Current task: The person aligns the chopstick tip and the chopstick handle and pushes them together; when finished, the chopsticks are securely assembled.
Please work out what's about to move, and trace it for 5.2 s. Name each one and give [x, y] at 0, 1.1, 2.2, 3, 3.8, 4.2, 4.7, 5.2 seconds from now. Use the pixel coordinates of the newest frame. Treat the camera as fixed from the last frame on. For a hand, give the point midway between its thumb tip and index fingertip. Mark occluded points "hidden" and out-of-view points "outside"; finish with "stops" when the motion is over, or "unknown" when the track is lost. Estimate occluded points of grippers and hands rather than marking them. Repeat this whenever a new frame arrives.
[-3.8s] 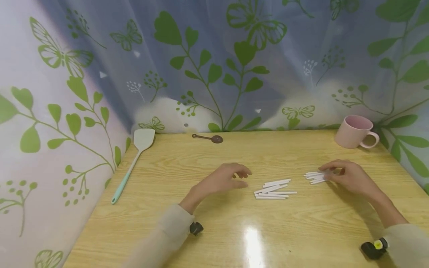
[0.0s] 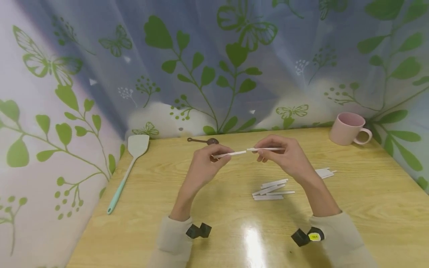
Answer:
white chopstick handle: [232, 154] [230, 153] [229, 154] [231, 156] [230, 157] [231, 156] [237, 163] [220, 192]
white chopstick tip: [265, 149] [266, 150] [263, 151] [264, 152] [262, 153] [264, 151] [261, 148] [237, 163]
left hand: [232, 154] [233, 152] [238, 154] [240, 155] [240, 155] [239, 154] [232, 162] [221, 185]
right hand: [255, 148] [257, 149] [252, 152] [250, 152] [248, 153] [253, 152] [254, 150] [237, 152]

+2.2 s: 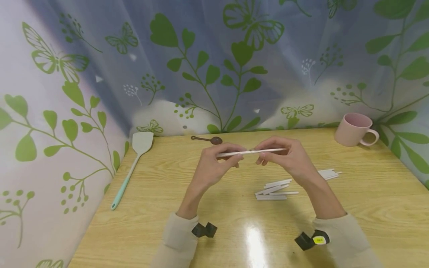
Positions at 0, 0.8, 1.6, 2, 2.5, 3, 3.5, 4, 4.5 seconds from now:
white chopstick handle: [233, 153] [235, 155] [235, 155] [236, 155] [242, 163] [224, 191] [217, 193] [210, 197] [199, 199]
white chopstick tip: [268, 150] [269, 152] [267, 152] [269, 151] [266, 147] [241, 162] [228, 166] [217, 170] [207, 174]
left hand: [242, 153] [244, 154] [245, 154] [244, 153] [236, 161] [224, 184] [215, 196] [210, 200] [197, 197]
right hand: [256, 151] [255, 152] [253, 153] [258, 152] [258, 149] [241, 151] [228, 154] [218, 160] [210, 164]

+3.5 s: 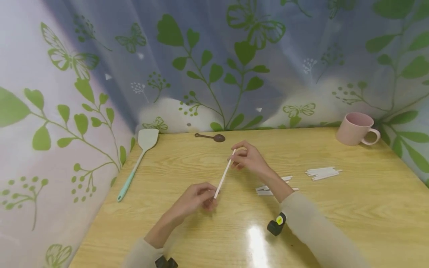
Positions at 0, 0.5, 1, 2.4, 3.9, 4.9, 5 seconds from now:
white chopstick handle: [219, 187] [212, 190] [202, 192] stops
white chopstick tip: [230, 162] [219, 166] [209, 169] [206, 171] stops
left hand: [217, 190] [212, 195] [200, 192] [196, 183] [259, 176] [275, 178] [274, 178]
right hand: [230, 151] [220, 157] [212, 160] [218, 161] [309, 160] [315, 165] [315, 166]

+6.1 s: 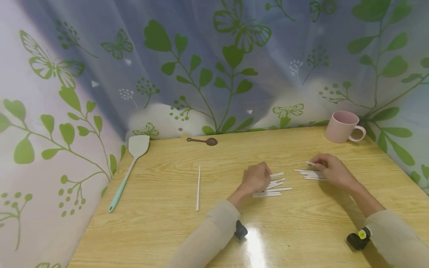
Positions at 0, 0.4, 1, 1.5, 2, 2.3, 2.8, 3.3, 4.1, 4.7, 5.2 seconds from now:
white chopstick handle: [273, 176] [268, 167] [259, 160] [251, 156] [246, 156] [240, 154] [236, 154] [237, 155] stops
white chopstick tip: [316, 165] [307, 158] [297, 153] [289, 152] [280, 149] [277, 150] [270, 150] [270, 151] [271, 153] [269, 154] [267, 154]
left hand: [267, 175] [263, 167] [259, 159] [255, 155] [251, 154] [246, 151] [243, 152] [244, 152] stops
right hand: [307, 162] [300, 157] [288, 151] [277, 149] [269, 148] [265, 148] [259, 148] [259, 150] [258, 153] stops

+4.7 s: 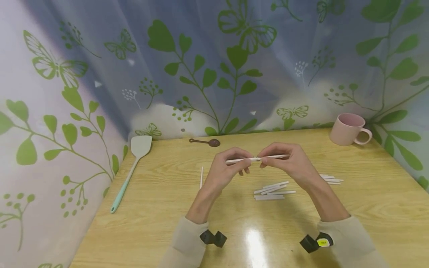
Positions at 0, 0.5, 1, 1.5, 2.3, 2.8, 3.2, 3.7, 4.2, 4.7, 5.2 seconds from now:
white chopstick handle: [241, 160] [240, 161] [240, 160] [238, 159] [217, 176] [210, 186] [207, 193] [203, 195] stops
white chopstick tip: [273, 157] [271, 157] [271, 157] [271, 156] [242, 157] [227, 164] [219, 169] [212, 172] [209, 173] [208, 175] [205, 176]
left hand: [250, 157] [250, 157] [250, 158] [244, 154] [218, 172] [207, 188] [204, 197] [200, 198] stops
right hand: [259, 156] [259, 156] [257, 156] [261, 154] [239, 152] [229, 154] [222, 158] [214, 162] [210, 163] stops

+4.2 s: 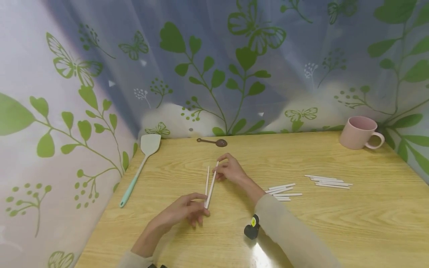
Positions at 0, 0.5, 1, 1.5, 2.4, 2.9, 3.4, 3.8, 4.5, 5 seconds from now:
left hand: [207, 198] [206, 197] [206, 198] [207, 195] [247, 172] [264, 174] [276, 181] [277, 184] [277, 186] [277, 181]
right hand: [216, 163] [215, 164] [215, 165] [216, 165] [251, 164] [283, 164] [308, 164] [316, 171] [316, 175] [319, 171]

